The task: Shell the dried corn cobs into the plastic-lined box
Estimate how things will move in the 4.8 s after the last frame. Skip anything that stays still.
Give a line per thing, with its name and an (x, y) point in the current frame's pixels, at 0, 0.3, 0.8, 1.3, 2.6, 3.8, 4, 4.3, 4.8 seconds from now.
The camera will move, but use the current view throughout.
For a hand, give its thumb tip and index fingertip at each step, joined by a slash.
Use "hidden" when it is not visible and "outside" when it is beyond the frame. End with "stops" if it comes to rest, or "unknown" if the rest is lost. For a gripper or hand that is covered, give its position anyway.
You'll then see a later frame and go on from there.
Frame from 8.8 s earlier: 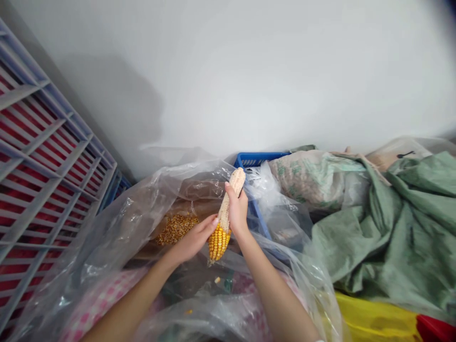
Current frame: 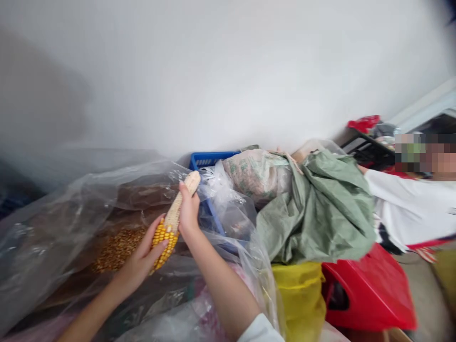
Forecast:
partly shelled corn cob: (175, 217) (168, 216) (167, 217) (163, 218) (159, 229) (164, 219) stops
left hand: (159, 236)/(155, 217) (158, 237)/(156, 217) (158, 236)/(158, 217) (152, 239)/(153, 223) (145, 224)/(156, 235) (154, 226)/(162, 222) (151, 224)/(164, 221) (154, 231)/(161, 220) (152, 232)/(162, 219)
right hand: (175, 184)/(175, 184) (176, 184)/(177, 183) (176, 185)/(176, 184) (170, 187)/(172, 187) (157, 193)/(161, 193) (162, 189)/(166, 188) (170, 185)/(171, 186) (169, 186)/(170, 185) (166, 185)/(166, 186)

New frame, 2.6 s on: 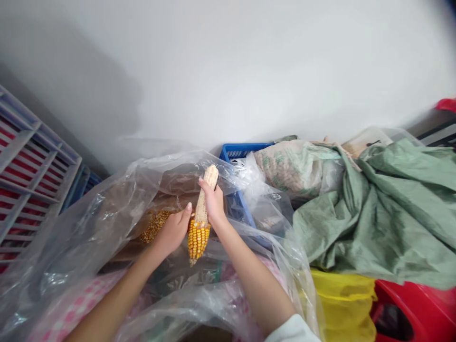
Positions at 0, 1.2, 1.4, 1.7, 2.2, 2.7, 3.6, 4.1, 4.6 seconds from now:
partly shelled corn cob: (202, 213) (207, 205) stops
left hand: (193, 207)/(199, 218) (199, 210)/(205, 207) (197, 208)/(207, 206) (200, 215)/(204, 205) (199, 215)/(205, 204) (200, 218)/(206, 204) (201, 220)/(205, 204) (199, 214)/(204, 206) (201, 221)/(204, 206)
right hand: (202, 180)/(203, 181) (207, 177)/(208, 176) (214, 173)/(212, 175) (213, 174)/(212, 174) (211, 173)/(209, 174) (213, 173)/(211, 176) (215, 173)/(209, 179) (211, 175)/(209, 179) (217, 173)/(214, 182)

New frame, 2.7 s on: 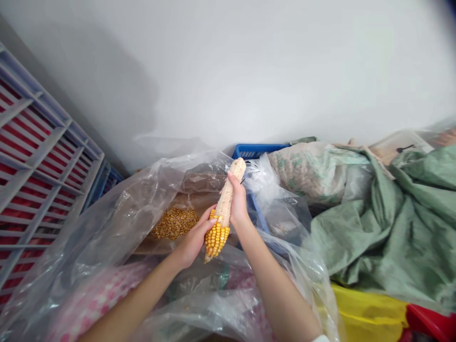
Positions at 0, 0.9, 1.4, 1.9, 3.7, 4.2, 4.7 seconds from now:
right hand: (230, 174)/(226, 176) (231, 173)/(224, 179) (227, 175)/(224, 179) (233, 174)/(229, 183) (232, 177)/(231, 176) (238, 173)/(232, 180) (240, 175)/(229, 178)

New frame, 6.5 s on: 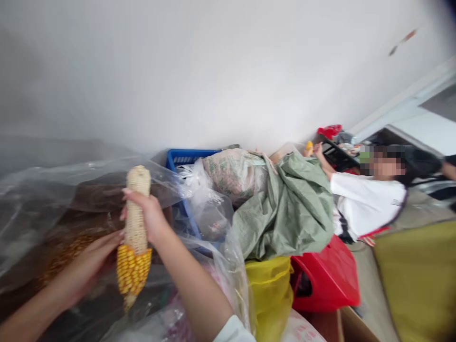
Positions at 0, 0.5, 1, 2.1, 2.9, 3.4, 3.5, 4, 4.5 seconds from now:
left hand: (131, 233)/(134, 233) (131, 239)/(144, 237) (113, 225)/(132, 231) (117, 229)/(133, 236) (122, 239)/(134, 238) (124, 243)/(127, 257) (120, 237)/(123, 253) (131, 243)/(147, 239) (127, 238)/(144, 234)
right hand: (126, 192)/(125, 199) (134, 189)/(130, 198) (133, 190)/(129, 198) (132, 190)/(131, 199) (132, 191)/(135, 200) (123, 198)/(129, 205) (123, 197)/(128, 204) (140, 188)/(131, 196) (139, 190)/(131, 197)

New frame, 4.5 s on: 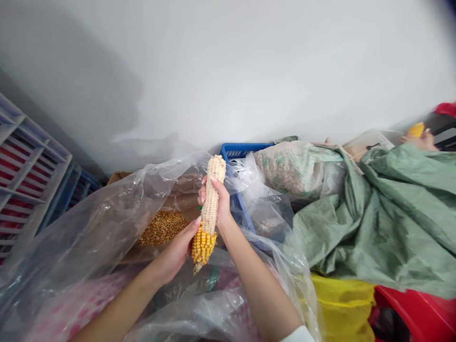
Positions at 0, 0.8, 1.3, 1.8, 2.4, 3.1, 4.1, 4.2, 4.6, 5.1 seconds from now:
left hand: (202, 220)/(211, 218) (203, 221)/(210, 217) (205, 228)/(212, 223) (198, 214)/(209, 217) (202, 218)/(211, 218) (190, 214)/(196, 209) (200, 217)/(209, 212) (207, 227)/(211, 214) (196, 213)/(206, 213) (200, 219)/(204, 212)
right hand: (211, 179)/(204, 184) (213, 179)/(203, 184) (216, 176)/(205, 182) (211, 179)/(203, 184) (213, 178)/(205, 183) (222, 175)/(214, 179) (222, 175)/(214, 180) (223, 175)/(216, 179) (216, 177)/(210, 182) (218, 176)/(213, 181)

